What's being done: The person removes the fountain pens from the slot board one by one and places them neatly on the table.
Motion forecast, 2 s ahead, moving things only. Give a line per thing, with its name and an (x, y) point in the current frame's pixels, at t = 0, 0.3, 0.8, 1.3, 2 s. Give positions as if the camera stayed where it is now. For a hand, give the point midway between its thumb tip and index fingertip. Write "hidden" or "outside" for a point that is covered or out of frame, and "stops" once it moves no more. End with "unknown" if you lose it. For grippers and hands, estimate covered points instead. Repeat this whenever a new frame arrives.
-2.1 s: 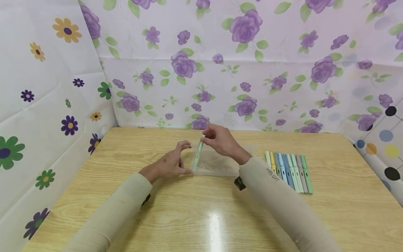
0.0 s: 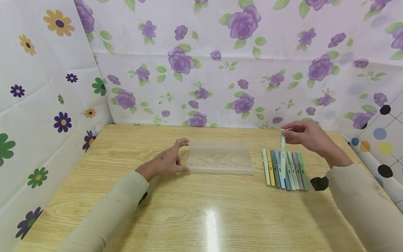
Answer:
pale mint green fountain pen: (283, 154) (298, 160) (309, 170) (308, 174) (307, 175)
right hand: (277, 130) (290, 135) (299, 145) (299, 152) (297, 154)

